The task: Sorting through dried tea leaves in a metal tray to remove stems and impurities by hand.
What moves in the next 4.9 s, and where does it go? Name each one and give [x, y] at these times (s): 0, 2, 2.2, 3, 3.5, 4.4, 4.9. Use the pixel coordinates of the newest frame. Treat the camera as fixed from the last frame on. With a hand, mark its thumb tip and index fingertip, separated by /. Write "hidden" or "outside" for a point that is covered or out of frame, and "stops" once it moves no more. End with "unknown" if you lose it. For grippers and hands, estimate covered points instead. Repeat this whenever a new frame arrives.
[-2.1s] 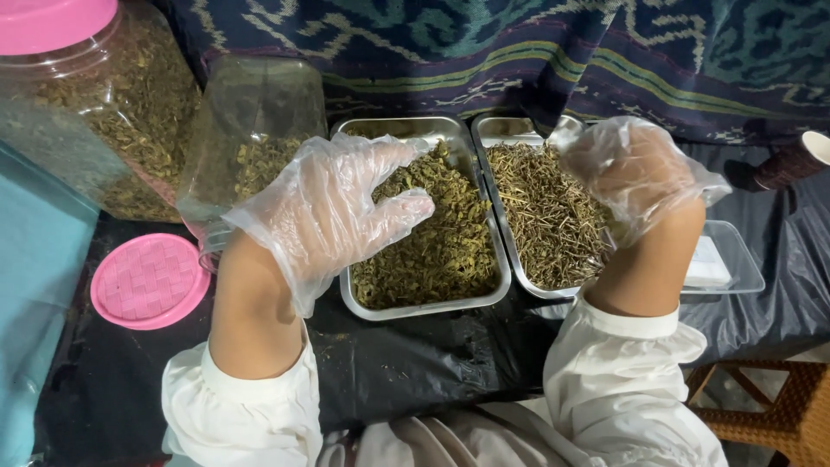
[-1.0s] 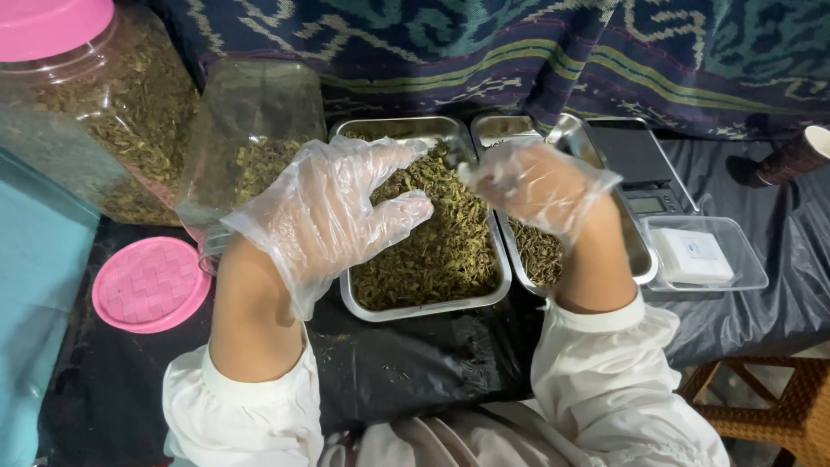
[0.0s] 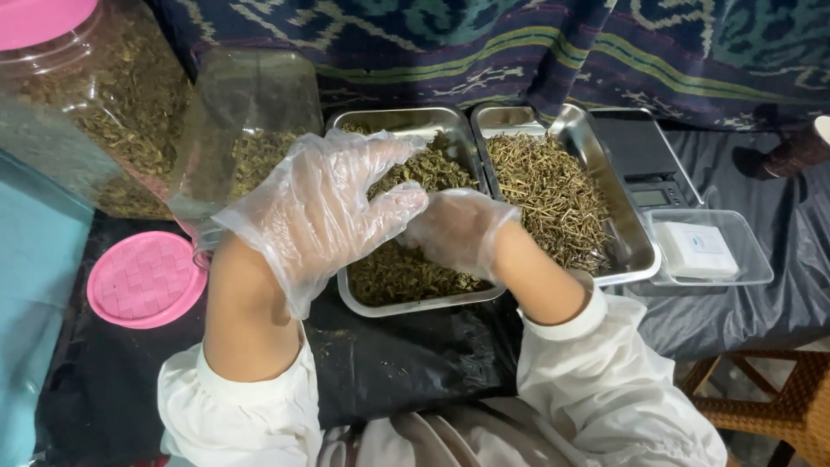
right hand: [448, 248]/[432, 241] [551, 183]/[551, 149] [587, 184]/[502, 184] [458, 189]/[449, 191] [481, 211]/[467, 210] [474, 171]/[460, 174] [515, 180]/[472, 196]

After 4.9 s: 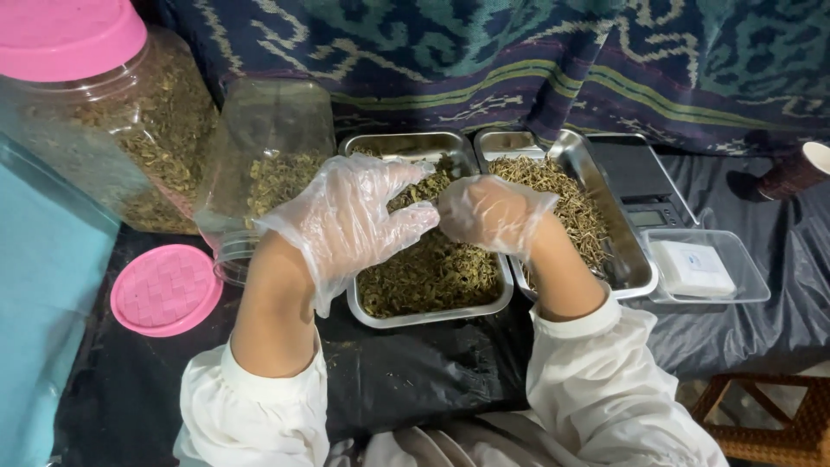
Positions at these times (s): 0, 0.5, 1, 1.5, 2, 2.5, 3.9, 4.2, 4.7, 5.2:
pile of dried tea leaves: [425, 259] [425, 259] [425, 259] [425, 259] [425, 259] [425, 259] [397, 278] [408, 269] [440, 232] [398, 277]
left hand: [425, 213]/[425, 162] [428, 212]/[426, 162] [429, 214]/[426, 164] [429, 216]/[429, 162] [429, 216]/[426, 164] [431, 214]/[429, 161] [431, 213]/[420, 165] [425, 215]/[422, 164] [418, 208]/[418, 161] [418, 209]/[411, 192]
right hand: [512, 197]/[472, 211] [485, 201]/[458, 201] [567, 194]/[546, 188] [458, 235]/[450, 213] [456, 207]/[463, 215] [490, 199]/[486, 201] [418, 266]/[366, 251] [401, 257]/[366, 225] [345, 291]/[353, 280] [389, 244]/[374, 214]

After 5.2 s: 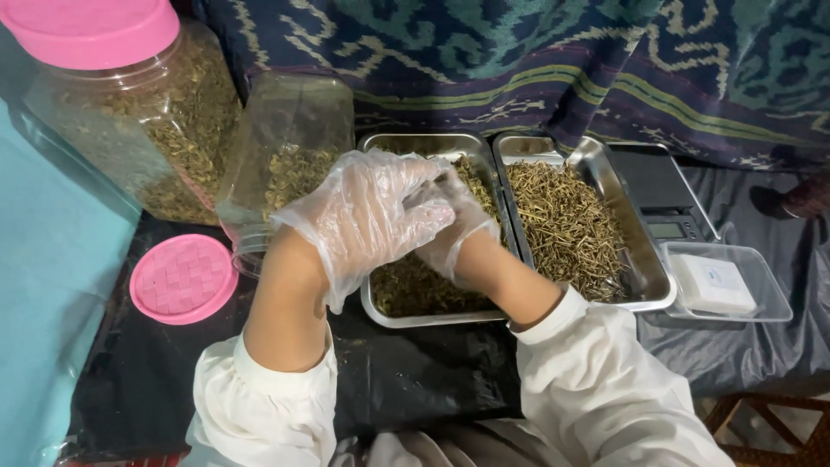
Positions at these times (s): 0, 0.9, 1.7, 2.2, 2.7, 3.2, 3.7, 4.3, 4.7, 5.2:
pile of dried tea leaves: [415, 275] [432, 269] [441, 218] [440, 254] stops
left hand: [441, 207]/[434, 190] [450, 211]/[446, 175] [438, 244]/[435, 210] [416, 266]/[420, 218] [413, 264]/[410, 219] [410, 268]/[405, 226] [412, 270]/[407, 227] [413, 273]/[411, 232] [415, 272]/[415, 233] [411, 270]/[408, 232]
right hand: [407, 241]/[393, 211] [474, 244]/[437, 234] [451, 261]/[440, 252] [456, 253]/[448, 248] [477, 231]/[459, 228] [478, 232]/[469, 218] [481, 241]/[469, 229] [493, 239]/[492, 228] [515, 227]/[512, 211] [555, 233]/[547, 235]

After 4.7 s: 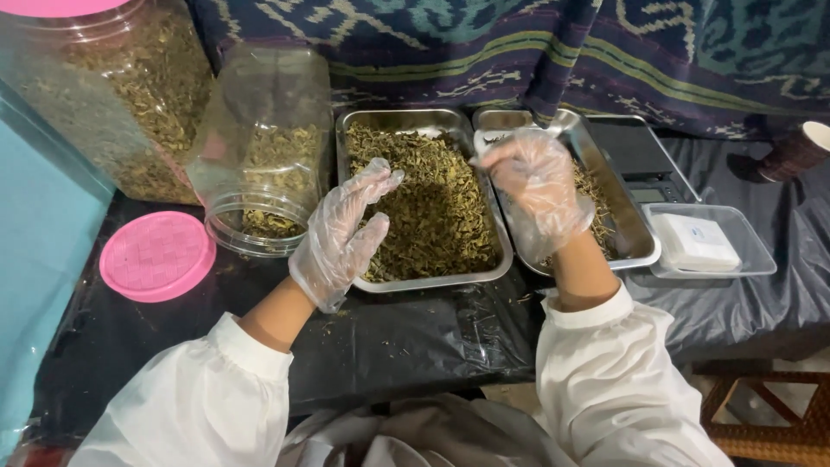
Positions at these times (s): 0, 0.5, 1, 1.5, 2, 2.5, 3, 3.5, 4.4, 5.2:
right hand: [491, 179]/[487, 164] [533, 189]/[525, 194] [470, 200]/[469, 198] [471, 195]/[457, 191] [486, 180]/[479, 182] [432, 197]/[434, 203] [464, 183]/[465, 186] [475, 191]/[479, 192] [462, 198]/[471, 199] [463, 234]/[462, 231]

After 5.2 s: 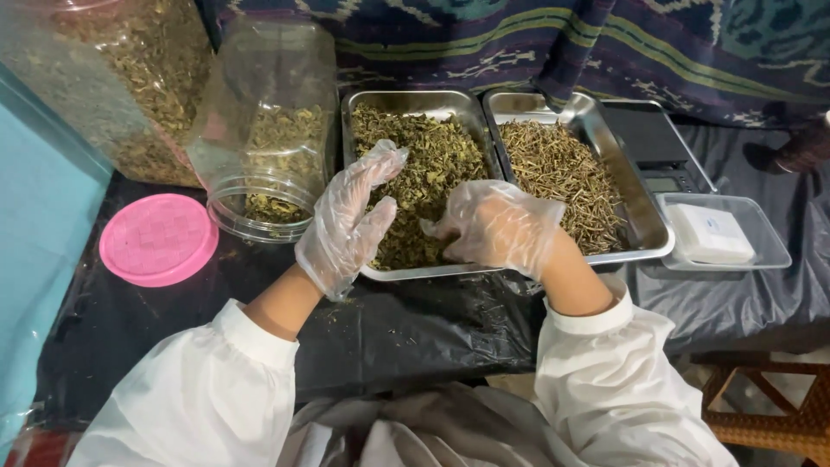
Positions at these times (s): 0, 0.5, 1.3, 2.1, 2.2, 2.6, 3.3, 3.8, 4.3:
right hand: [473, 220]/[472, 216] [469, 193]/[453, 192] [489, 185]/[484, 187] [483, 173]/[476, 160] [463, 188]/[458, 169] [445, 225]/[440, 221] [428, 174]/[428, 164] [467, 170]/[465, 161] [508, 154]/[503, 145]

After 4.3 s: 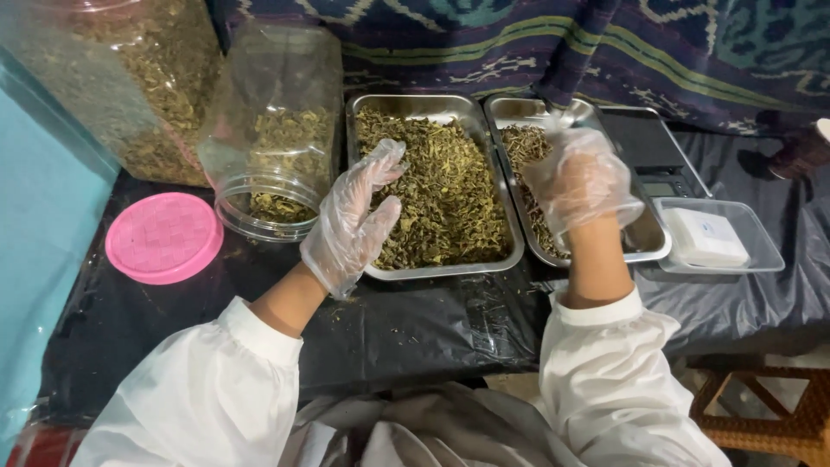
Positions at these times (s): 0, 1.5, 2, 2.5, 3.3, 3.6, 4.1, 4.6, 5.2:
left hand: [401, 202]/[395, 153] [397, 198]/[386, 145] [402, 195]/[389, 143] [397, 193]/[390, 145] [393, 189]/[366, 131] [396, 194]/[364, 131] [396, 196]/[363, 131] [397, 199]/[372, 135] [404, 196]/[378, 135]
right hand: [511, 159]/[506, 150] [439, 167]/[433, 156] [458, 180]/[452, 170] [523, 171]/[513, 160] [431, 144]/[425, 133] [425, 140]/[426, 141] [464, 159]/[458, 155] [468, 172]/[459, 163] [560, 141]/[567, 148]

